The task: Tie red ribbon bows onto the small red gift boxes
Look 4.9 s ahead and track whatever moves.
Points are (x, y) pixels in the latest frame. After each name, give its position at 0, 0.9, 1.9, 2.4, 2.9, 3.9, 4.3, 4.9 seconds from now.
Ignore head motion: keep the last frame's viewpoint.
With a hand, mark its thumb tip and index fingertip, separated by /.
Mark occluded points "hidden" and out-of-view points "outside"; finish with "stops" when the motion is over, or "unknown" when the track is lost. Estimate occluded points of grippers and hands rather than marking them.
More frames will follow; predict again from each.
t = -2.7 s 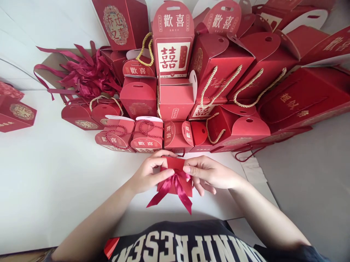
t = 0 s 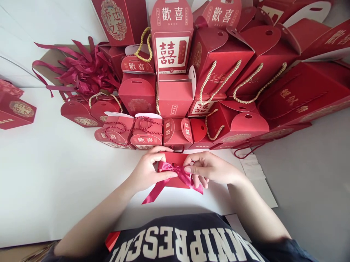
left hand: (176, 174)/(161, 173) (172, 178)/(155, 172) (166, 158)/(157, 169) (155, 162)/(148, 158) (155, 193)/(147, 198) (164, 171)/(160, 174) (164, 167)/(153, 172) (164, 161)/(149, 171)
right hand: (184, 169)/(188, 175) (186, 167)/(193, 175) (193, 183)/(204, 196) (202, 158)/(198, 160) (182, 167)/(189, 173) (188, 182)/(191, 184) (184, 178)/(186, 189) (187, 169)/(191, 181)

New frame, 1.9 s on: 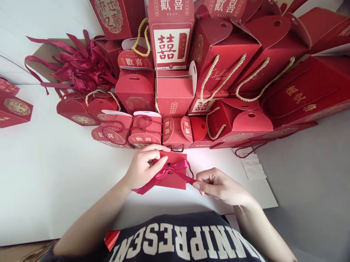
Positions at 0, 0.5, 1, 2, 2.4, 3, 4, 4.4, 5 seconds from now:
left hand: (165, 158)/(156, 169) (154, 163)/(146, 158) (154, 193)/(145, 198) (163, 172)/(159, 174) (163, 167)/(151, 172) (163, 161)/(148, 172) (163, 163)/(153, 173) (169, 174)/(155, 173) (169, 177)/(162, 173)
right hand: (192, 184)/(203, 196) (202, 158)/(197, 160) (182, 167)/(189, 173) (188, 182)/(191, 185) (183, 179)/(185, 189) (186, 170)/(190, 181) (196, 171)/(199, 177) (183, 168)/(191, 172) (185, 166)/(192, 172)

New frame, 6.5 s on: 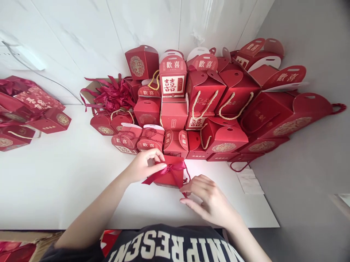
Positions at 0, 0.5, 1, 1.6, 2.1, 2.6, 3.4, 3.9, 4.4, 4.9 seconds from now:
small red gift box with ribbon bow: (170, 171) (169, 170) (168, 170) (171, 170) (170, 172) (154, 174) (57, 150) (42, 137) stops
small red gift box with rounded flaps and cord handles: (127, 139) (127, 139) (127, 139) (127, 139) (127, 139) (127, 139) (127, 139) (127, 139) (113, 170) (180, 173)
left hand: (166, 164)/(163, 163) (165, 173)/(163, 161) (164, 174)/(159, 163) (164, 163)/(160, 162) (165, 160)/(159, 160) (143, 161)/(138, 150) (61, 147)/(25, 140) (110, 132)/(109, 127) (121, 165)/(109, 177) (180, 200)/(183, 185)
right hand: (184, 199)/(182, 194) (179, 158)/(179, 161) (178, 166)/(185, 172) (185, 171)/(192, 186) (187, 179)/(193, 196) (179, 193)/(170, 196) (181, 178)/(179, 183) (181, 181)/(181, 187) (185, 181)/(185, 186) (178, 170)/(179, 169)

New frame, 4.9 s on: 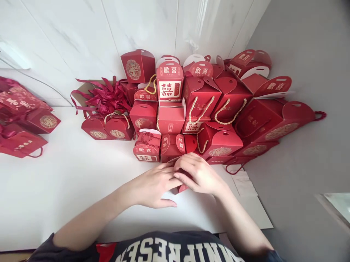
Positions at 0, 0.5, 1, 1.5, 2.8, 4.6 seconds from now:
small red gift box with rounded flaps and cord handles: (178, 178) (176, 171) (177, 171) (176, 171) (174, 173) (177, 172)
left hand: (179, 207)/(181, 192) (171, 189)/(178, 185) (169, 178)/(181, 179) (167, 184)/(176, 178) (110, 110)/(106, 117) (164, 186)/(166, 185)
right hand: (177, 177)/(178, 175) (193, 184)/(184, 172) (187, 195)/(174, 166) (189, 178)/(186, 169) (184, 175)/(179, 171) (222, 205)/(206, 235)

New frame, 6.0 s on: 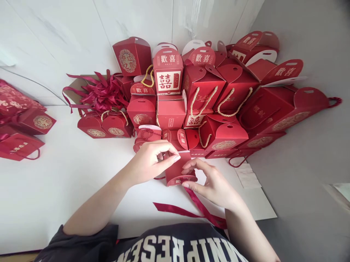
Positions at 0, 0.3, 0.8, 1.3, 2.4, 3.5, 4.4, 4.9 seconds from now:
red satin ribbon: (201, 207) (200, 205) (193, 201) (184, 182) (181, 182) (175, 164) (180, 183) (188, 173)
left hand: (179, 157)/(178, 160) (178, 166)/(180, 174) (181, 164)/(180, 172) (174, 156)/(177, 153) (171, 151)/(175, 153) (130, 136)/(128, 139) (172, 160)/(174, 160) (164, 178)/(167, 168)
right hand: (184, 182)/(185, 171) (184, 177)/(182, 171) (182, 173)/(183, 171) (191, 158)/(184, 156) (177, 165)/(172, 170) (191, 165)/(186, 160) (192, 196)/(189, 197) (197, 177)/(196, 175)

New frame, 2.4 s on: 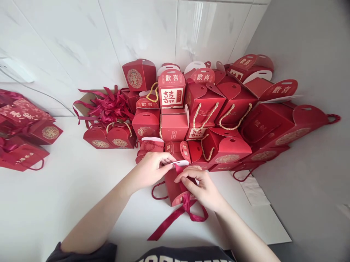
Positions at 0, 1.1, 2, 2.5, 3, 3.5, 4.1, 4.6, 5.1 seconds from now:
red satin ribbon: (186, 198) (180, 178) (184, 199) (192, 187) (187, 184) (184, 183) (185, 185) (190, 184) (188, 186)
left hand: (175, 164)/(179, 166) (136, 149)/(134, 152) (176, 173)/(178, 173) (168, 193)/(171, 181) (170, 178)/(168, 188) (173, 186)/(175, 185) (172, 188)/(178, 186) (170, 185)/(177, 183) (168, 183)/(174, 188)
right hand: (181, 178)/(176, 185) (196, 179)/(190, 174) (197, 214)/(194, 215) (202, 192)/(201, 190) (194, 187)/(198, 191) (196, 191)/(192, 184) (196, 178)/(199, 187) (192, 187)/(195, 188) (191, 182)/(196, 190)

